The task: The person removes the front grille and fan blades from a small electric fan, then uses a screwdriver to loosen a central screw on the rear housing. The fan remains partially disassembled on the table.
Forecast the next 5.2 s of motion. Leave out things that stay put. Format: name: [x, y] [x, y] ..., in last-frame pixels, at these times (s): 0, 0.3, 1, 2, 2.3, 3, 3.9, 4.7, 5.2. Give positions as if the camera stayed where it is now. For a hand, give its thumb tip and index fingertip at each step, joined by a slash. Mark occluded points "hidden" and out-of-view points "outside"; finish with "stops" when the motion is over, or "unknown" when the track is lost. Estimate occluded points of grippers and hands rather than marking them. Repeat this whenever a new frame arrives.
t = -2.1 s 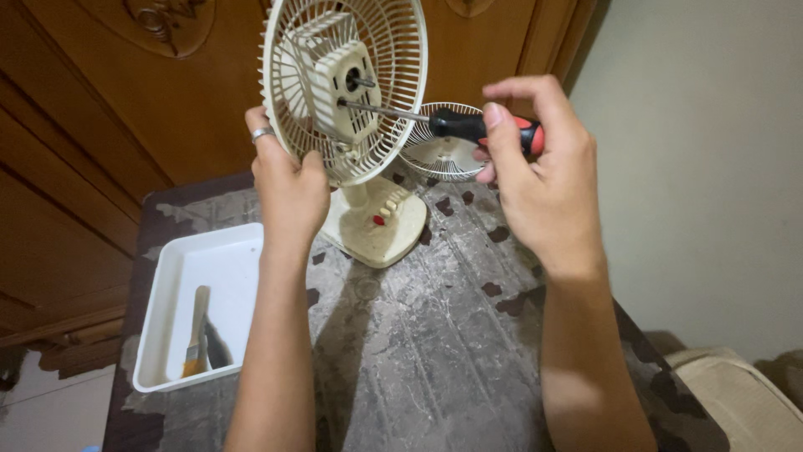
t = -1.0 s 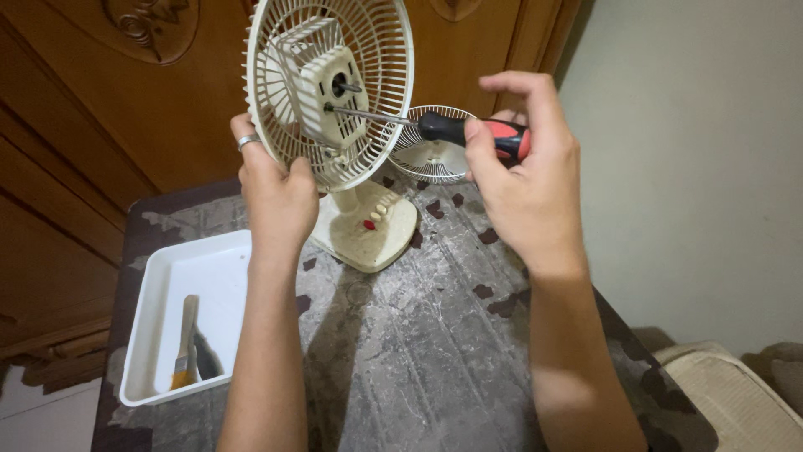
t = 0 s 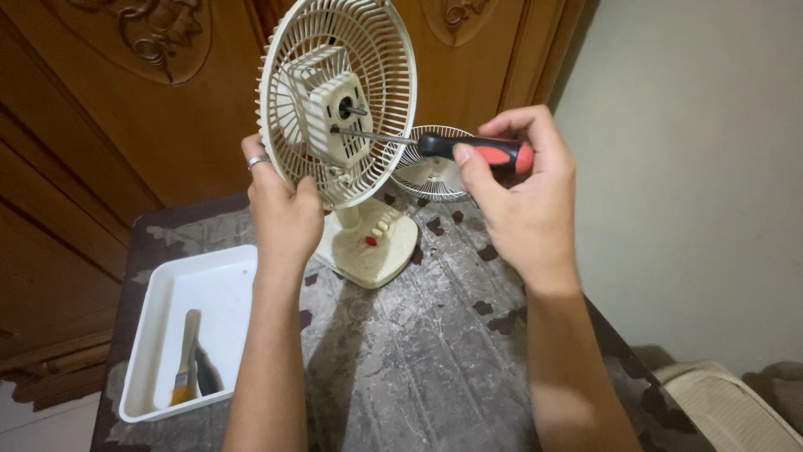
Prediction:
right hand: [461, 145]/[486, 132] [467, 138]/[480, 135] [468, 156]/[488, 116] [459, 149]/[489, 115] [470, 138]/[485, 123] [455, 153]/[483, 102] [455, 152]/[486, 104] [466, 150]/[485, 116] [460, 165]/[487, 109]

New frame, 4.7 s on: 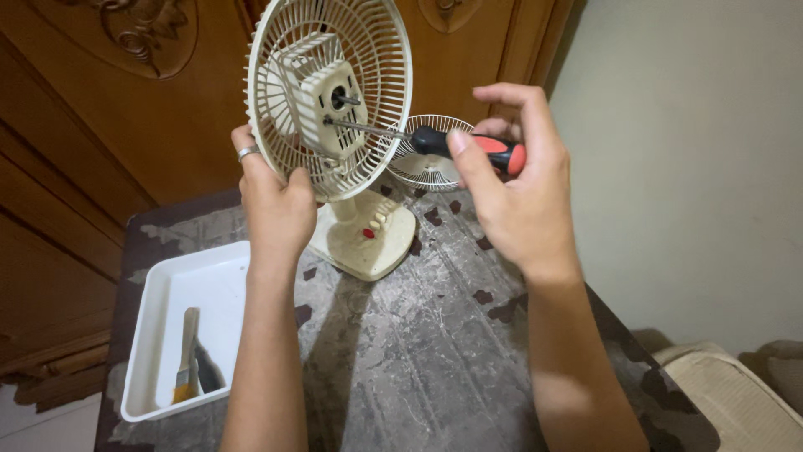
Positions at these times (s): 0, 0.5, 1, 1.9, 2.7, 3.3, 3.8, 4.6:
red and black screwdriver: [433, 142] [429, 142] [428, 141] [442, 141] [449, 139] [440, 148] stops
left hand: [292, 167]/[264, 122] [292, 169]/[261, 124] [290, 169]/[262, 122] [295, 166]/[268, 123] [299, 171]/[277, 119] [307, 161]/[280, 116] [313, 162]/[299, 131] [322, 162]/[297, 125]
right hand: [461, 131]/[479, 94] [454, 147]/[481, 88] [448, 137]/[468, 92] [463, 134]/[472, 102] [473, 139]/[477, 122] [465, 150]/[460, 133] [461, 168]/[467, 125] [444, 169]/[461, 115]

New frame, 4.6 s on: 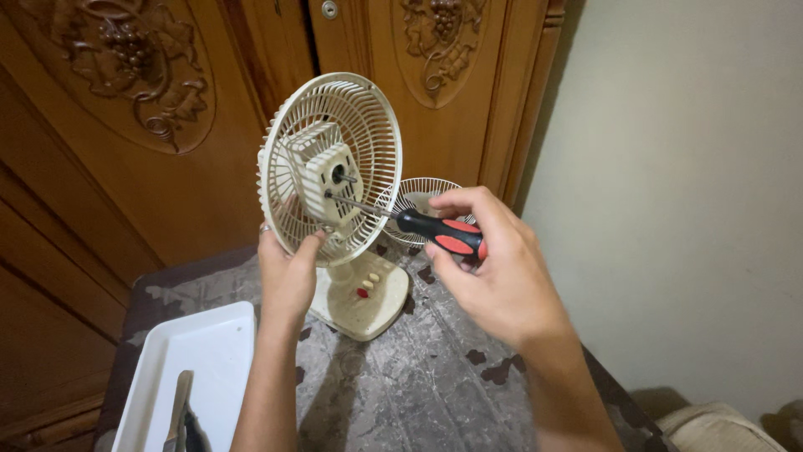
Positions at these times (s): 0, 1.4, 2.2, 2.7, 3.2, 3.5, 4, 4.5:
right hand: [425, 246]/[438, 199] [429, 249]/[443, 193] [428, 249]/[437, 195] [441, 235]/[464, 181] [449, 226]/[461, 193] [442, 236]/[464, 187] [442, 232]/[456, 193] [437, 232]/[453, 197]

